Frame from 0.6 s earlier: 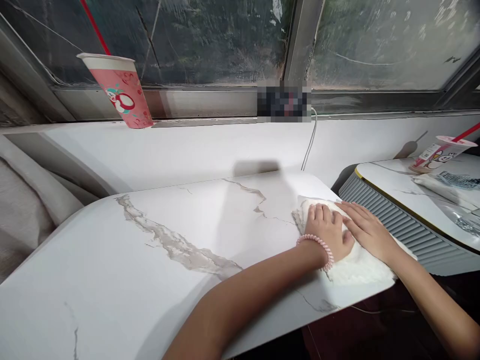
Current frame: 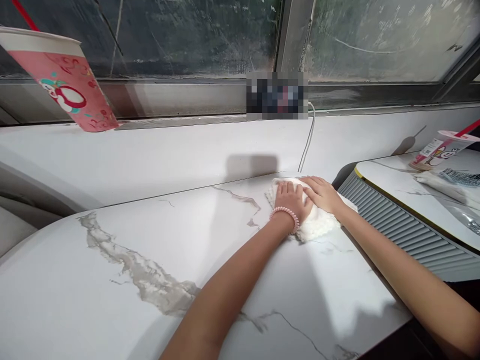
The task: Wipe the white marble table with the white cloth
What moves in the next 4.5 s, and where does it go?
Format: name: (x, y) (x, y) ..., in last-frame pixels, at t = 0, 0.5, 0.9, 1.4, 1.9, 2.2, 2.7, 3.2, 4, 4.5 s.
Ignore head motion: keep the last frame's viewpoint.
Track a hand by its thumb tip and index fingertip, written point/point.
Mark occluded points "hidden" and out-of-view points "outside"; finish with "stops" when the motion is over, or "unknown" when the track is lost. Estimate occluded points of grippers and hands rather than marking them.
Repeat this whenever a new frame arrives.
white cloth: (309, 208) (288, 192) (294, 198) (341, 259) (323, 291) (282, 283) (256, 216) (231, 204) (233, 318) (176, 338)
left hand: (308, 198)/(299, 188) (291, 181)/(285, 176) (296, 189)/(287, 179) (343, 252)/(323, 223) (332, 280)/(311, 248) (285, 265)/(275, 242) (254, 202)/(252, 195) (229, 190)/(229, 187) (239, 293)/(232, 261) (187, 304)/(190, 275)
right hand: (304, 187)/(297, 182) (288, 173)/(284, 169) (292, 180)/(286, 175) (332, 232)/(322, 215) (322, 254)/(312, 233) (282, 250)/(277, 235) (258, 195)/(253, 191) (233, 184)/(231, 181) (239, 281)/(226, 265) (194, 295)/(175, 282)

